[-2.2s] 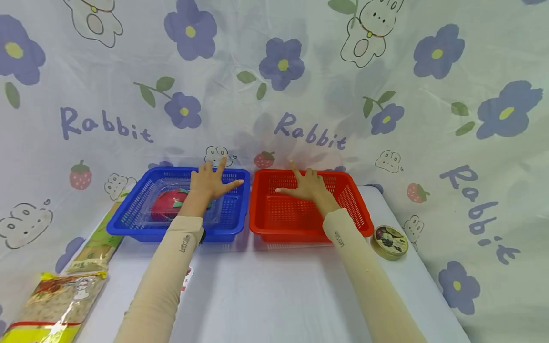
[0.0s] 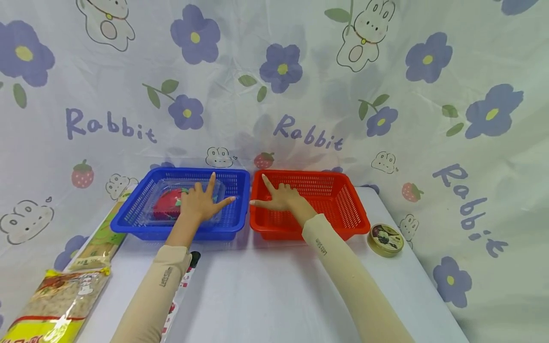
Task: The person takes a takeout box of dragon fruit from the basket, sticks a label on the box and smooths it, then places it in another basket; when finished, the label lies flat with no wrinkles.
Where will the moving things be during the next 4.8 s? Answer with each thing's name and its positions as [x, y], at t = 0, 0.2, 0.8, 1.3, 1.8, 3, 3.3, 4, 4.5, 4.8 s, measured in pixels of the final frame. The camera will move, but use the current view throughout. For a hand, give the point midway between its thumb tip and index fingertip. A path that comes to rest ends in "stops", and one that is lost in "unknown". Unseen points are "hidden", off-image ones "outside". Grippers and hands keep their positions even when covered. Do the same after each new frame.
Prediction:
left hand: [216, 186] [217, 189] [211, 199] [206, 205] [198, 211] [179, 224] [176, 225] stops
right hand: [253, 189] [250, 190] [245, 191] [243, 189] [241, 188] [231, 187] [229, 187] [215, 190] [209, 197] [208, 199]

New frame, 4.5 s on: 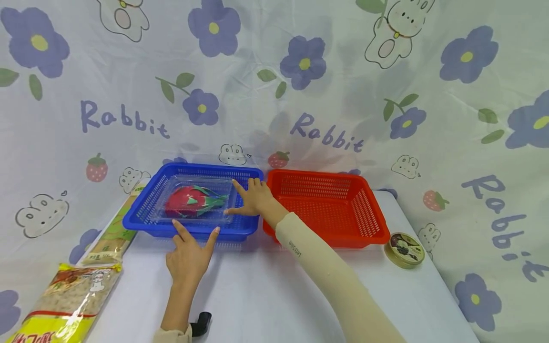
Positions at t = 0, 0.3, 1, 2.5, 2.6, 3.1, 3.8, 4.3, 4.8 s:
right hand: [222, 197] [222, 199] [218, 203] [215, 207] [215, 207] [214, 207] [211, 204] [210, 200] [208, 194]

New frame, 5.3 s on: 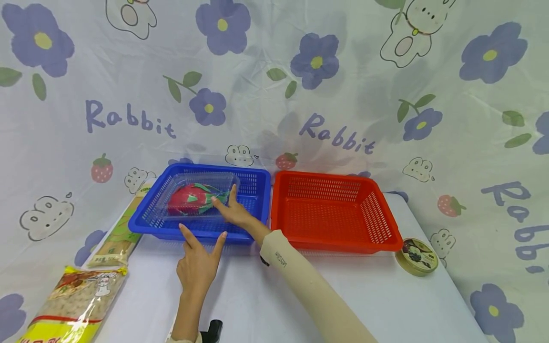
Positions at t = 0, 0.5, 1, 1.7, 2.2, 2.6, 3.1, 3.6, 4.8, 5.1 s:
right hand: [218, 191] [219, 191] [220, 193] [225, 196] [225, 197] [227, 197] [229, 198] [230, 198] [235, 195] [235, 194]

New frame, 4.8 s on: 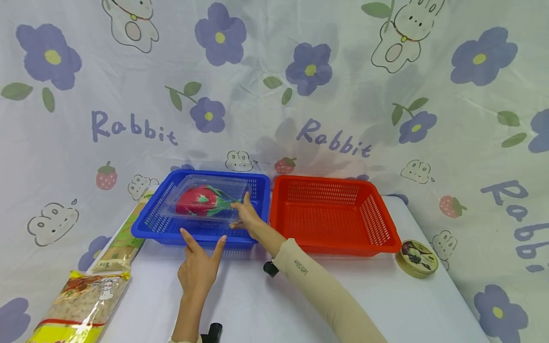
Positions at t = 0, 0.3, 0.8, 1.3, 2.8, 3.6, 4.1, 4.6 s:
clear plastic box of dragon fruit: [205, 198] [205, 197] [206, 196] [207, 196] [207, 195] [210, 199] [219, 202] [222, 202]
right hand: [234, 199] [234, 197] [236, 197] [237, 196] [242, 198] [248, 202] [256, 203] [261, 204]

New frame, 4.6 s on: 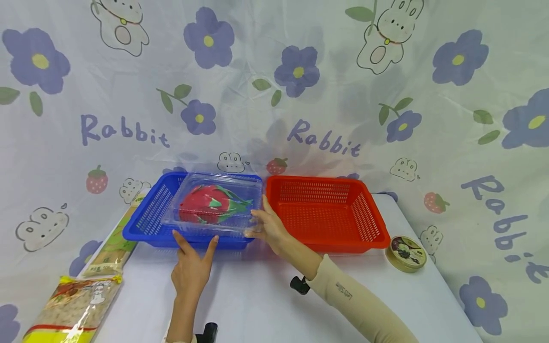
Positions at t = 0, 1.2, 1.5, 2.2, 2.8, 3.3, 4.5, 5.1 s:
clear plastic box of dragon fruit: [214, 203] [223, 206] [225, 206] [227, 207] [228, 210] [230, 213] [235, 216] [235, 217]
left hand: [186, 237] [186, 237] [186, 237] [184, 242] [185, 225] [189, 221] [196, 219] [196, 222]
right hand: [252, 204] [264, 207] [267, 207] [268, 209] [270, 211] [272, 212] [273, 217] [270, 217]

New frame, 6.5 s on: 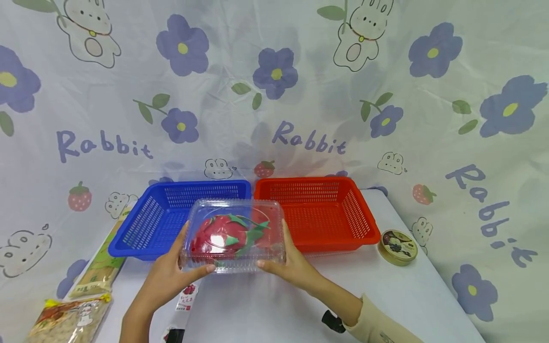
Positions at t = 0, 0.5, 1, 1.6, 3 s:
clear plastic box of dragon fruit: [233, 234] [235, 241] [236, 249] [236, 260] [242, 287]
left hand: [191, 245] [192, 253] [193, 261] [191, 271] [197, 301]
right hand: [265, 238] [267, 242] [269, 252] [274, 263] [279, 291]

